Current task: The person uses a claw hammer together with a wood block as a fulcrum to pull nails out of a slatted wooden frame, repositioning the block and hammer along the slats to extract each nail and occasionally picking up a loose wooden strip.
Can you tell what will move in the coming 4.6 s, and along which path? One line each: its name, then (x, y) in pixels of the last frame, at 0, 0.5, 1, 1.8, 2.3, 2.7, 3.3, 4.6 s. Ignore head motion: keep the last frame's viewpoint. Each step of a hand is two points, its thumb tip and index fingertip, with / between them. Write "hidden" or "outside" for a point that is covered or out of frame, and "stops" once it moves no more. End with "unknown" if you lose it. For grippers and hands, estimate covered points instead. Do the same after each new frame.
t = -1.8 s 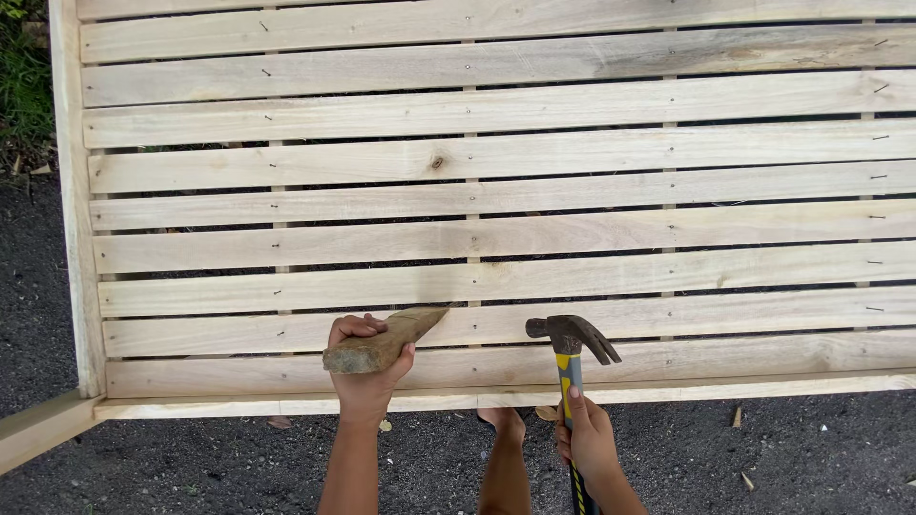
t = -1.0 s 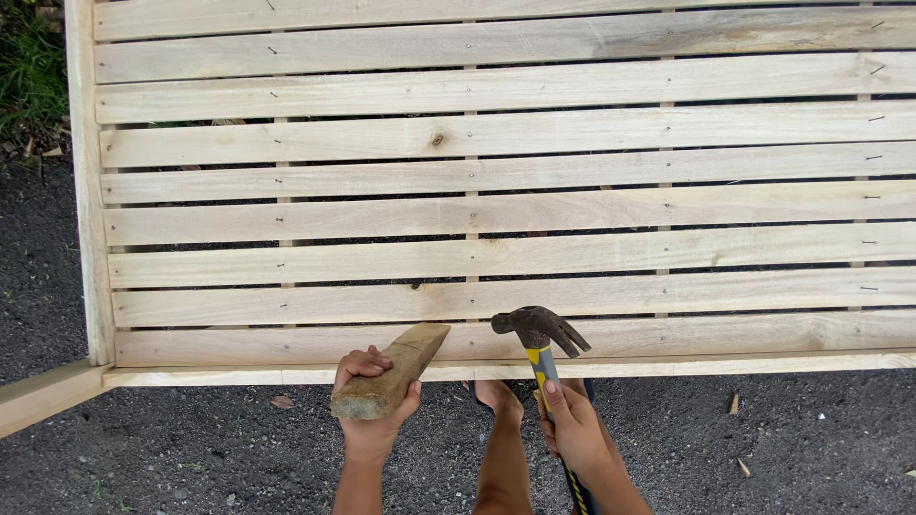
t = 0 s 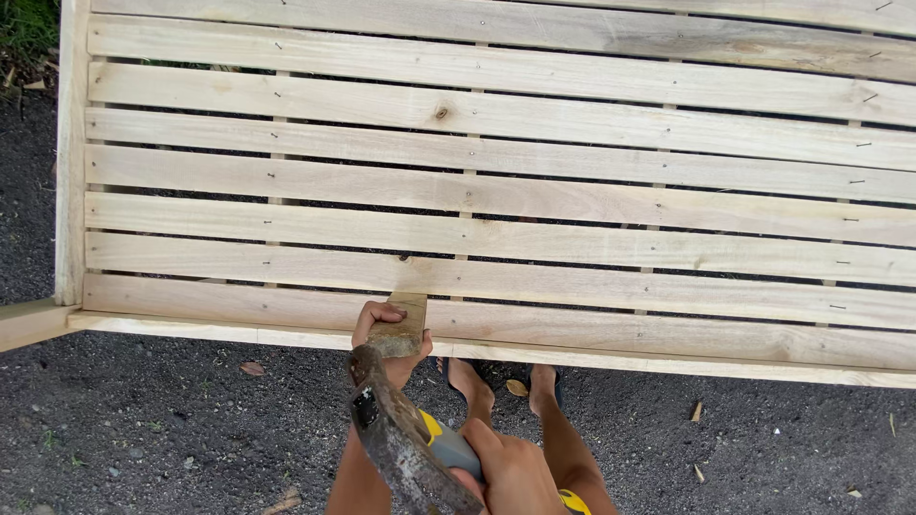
claw hammer with yellow and black handle: (444, 446) (519, 426) (486, 423) (518, 380) (448, 315) (423, 322) (426, 302) (523, 290)
tapered wooden wedge block: (399, 326) (404, 324) (401, 327) (403, 339) (376, 329) (363, 324) (361, 331) (387, 86)
left hand: (433, 329)/(399, 315) (442, 324)/(409, 308) (435, 325)/(408, 309) (435, 343)/(403, 327) (404, 329)/(369, 314) (388, 331)/(355, 316) (386, 336)/(350, 320) (440, 109)/(375, 60)
right hand: (444, 459)/(465, 442) (510, 443)/(514, 439) (499, 434)/(504, 418) (516, 393)/(514, 409) (435, 314)/(452, 317) (415, 316)/(424, 316) (421, 306)/(431, 329) (520, 277)/(509, 314)

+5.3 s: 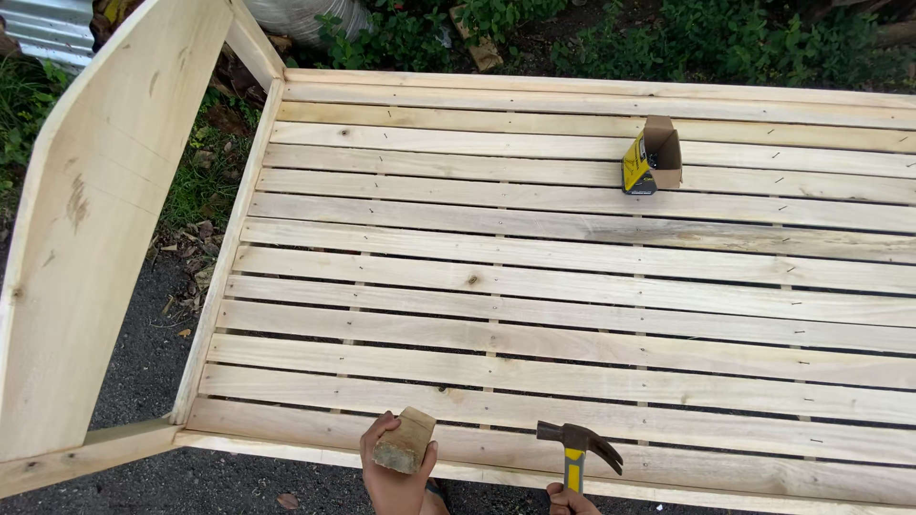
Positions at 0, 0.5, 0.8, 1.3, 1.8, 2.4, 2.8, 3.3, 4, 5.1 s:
claw hammer with yellow and black handle: (574, 469) outside outside outside (401, 424) (410, 334) (393, 350) (289, 395) outside outside
tapered wooden wedge block: (404, 441) (217, 440) (184, 496) outside (156, 411) (187, 344) (150, 342) (32, 336) (99, 390) (145, 423)
left hand: (433, 441)/(395, 419) (258, 445)/(209, 409) (222, 504)/(183, 457) (166, 514)/(119, 488) (194, 397)/(147, 381) (218, 335)/(175, 323) (187, 321)/(155, 321) (67, 325)/(34, 316) (129, 378)/(97, 363) (166, 417)/(141, 398)
right hand: (534, 447)/(528, 441) outside outside outside (368, 411)/(376, 402) (385, 323)/(387, 322) (367, 343)/(372, 337) (271, 382)/(278, 369) (251, 509)/(258, 505) outside

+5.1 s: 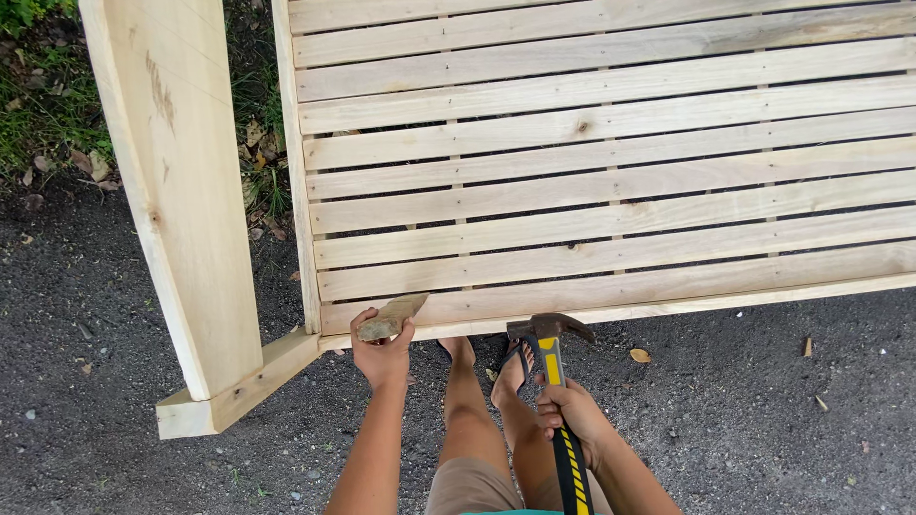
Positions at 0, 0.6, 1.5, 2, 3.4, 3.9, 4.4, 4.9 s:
claw hammer with yellow and black handle: (554, 376) (421, 360) (440, 347) (455, 370) (486, 318) (493, 325) (475, 311) (512, 342)
tapered wooden wedge block: (391, 318) (402, 307) (388, 306) (383, 314) (382, 306) (388, 305) (389, 304) (385, 286)
left hand: (410, 308)/(373, 297) (427, 300)/(373, 285) (414, 294)/(372, 283) (409, 301)/(380, 289) (409, 302)/(383, 291) (414, 303)/(389, 295) (416, 303)/(390, 294) (412, 289)/(380, 279)
right hand: (538, 393)/(534, 377) (433, 384)/(454, 386) (447, 366)/(458, 357) (465, 393)/(473, 372) (474, 316)/(469, 327) (477, 319)/(473, 324) (461, 304)/(465, 314) (510, 340)/(493, 357)

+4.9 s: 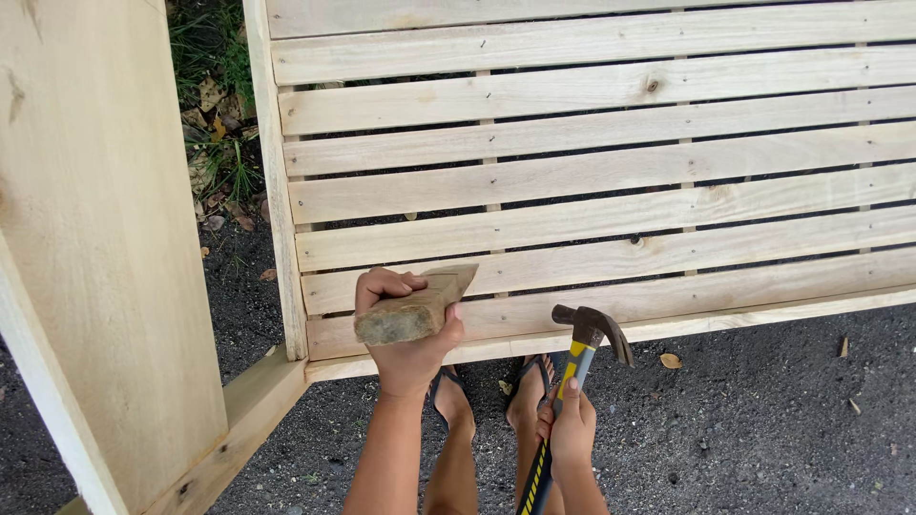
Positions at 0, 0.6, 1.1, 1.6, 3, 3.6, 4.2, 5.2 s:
claw hammer with yellow and black handle: (575, 372) (536, 377) (482, 406) (468, 423) (570, 382) (550, 393) (555, 331) (515, 252)
tapered wooden wedge block: (415, 306) (402, 280) (457, 283) (449, 291) (455, 281) (446, 286) (414, 277) (422, 268)
left hand: (456, 309)/(408, 295) (435, 278)/(397, 261) (488, 296)/(448, 283) (483, 292)/(442, 281) (491, 288)/(452, 273) (482, 289)/(445, 280) (446, 280)/(413, 268) (459, 271)/(423, 257)
right hand: (574, 370)/(549, 392) (535, 401)/(518, 420) (473, 430)/(482, 389) (485, 430)/(492, 381) (540, 404)/(546, 408) (524, 416)/(527, 409) (550, 349)/(541, 369) (508, 258)/(509, 284)

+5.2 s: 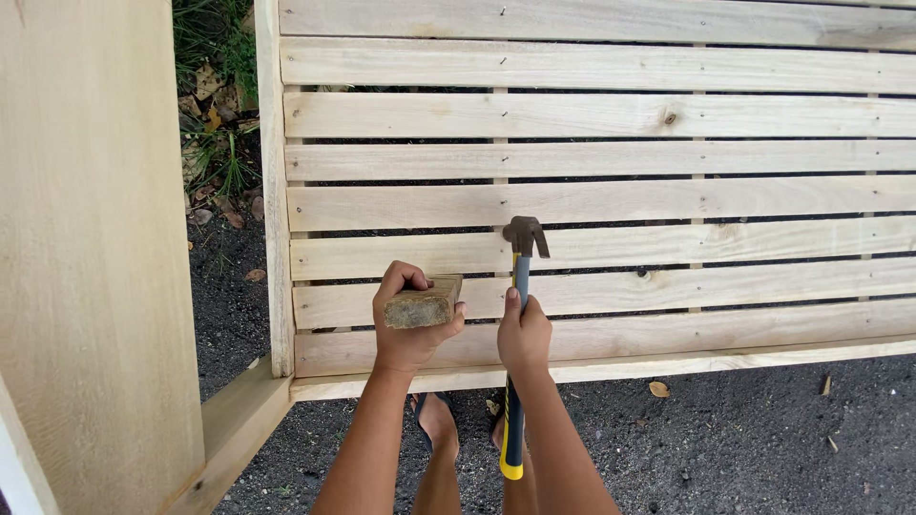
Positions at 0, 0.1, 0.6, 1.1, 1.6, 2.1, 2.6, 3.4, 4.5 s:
claw hammer with yellow and black handle: (520, 286) (539, 283) (518, 303) (594, 285) (601, 285) (582, 304) (592, 306) (587, 285) (526, 233)
tapered wooden wedge block: (424, 302) (425, 302) (429, 310) (476, 300) (405, 233) (369, 220) (432, 234) (443, 148) (465, 174)
left hand: (463, 307)/(425, 289) (461, 309)/(423, 290) (476, 309)/(434, 294) (521, 313)/(482, 292) (439, 231)/(399, 221) (394, 210)/(360, 203) (471, 231)/(438, 220) (484, 151)/(444, 133) (495, 170)/(462, 163)
right hand: (512, 292)/(510, 318) (523, 290)/(516, 313) (510, 300)/(515, 329) (592, 292)/(582, 324) (601, 290)/(595, 325) (587, 315)/(585, 350) (595, 315)/(591, 351) (593, 297)/(587, 332) (535, 256)/(545, 285)

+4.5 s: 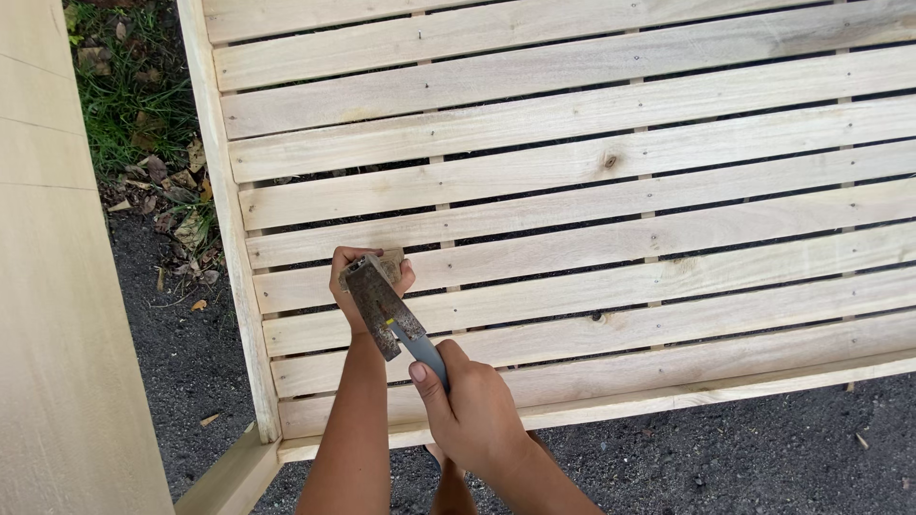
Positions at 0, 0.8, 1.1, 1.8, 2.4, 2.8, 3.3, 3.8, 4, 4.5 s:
claw hammer with yellow and black handle: (415, 343) (419, 350) (415, 386) (476, 329) (518, 326) (469, 335) (527, 321) (502, 314) (474, 271) (501, 297)
tapered wooden wedge block: (381, 267) (380, 271) (382, 272) (388, 255) (400, 257) (398, 253) (404, 248) stops
left hand: (411, 258)/(376, 258) (414, 265)/(373, 264) (413, 265)/(376, 260) (428, 242)/(389, 238) (434, 255)/(391, 244) stops
right hand: (418, 370)/(437, 389) (417, 372)/(438, 388) (408, 398)/(429, 398) (468, 352)/(478, 375) (517, 338)/(512, 364) (463, 362)/(470, 363) (513, 339)/(505, 356) (480, 305)/(476, 321) (469, 285)/(469, 313) (483, 297)/(486, 319)

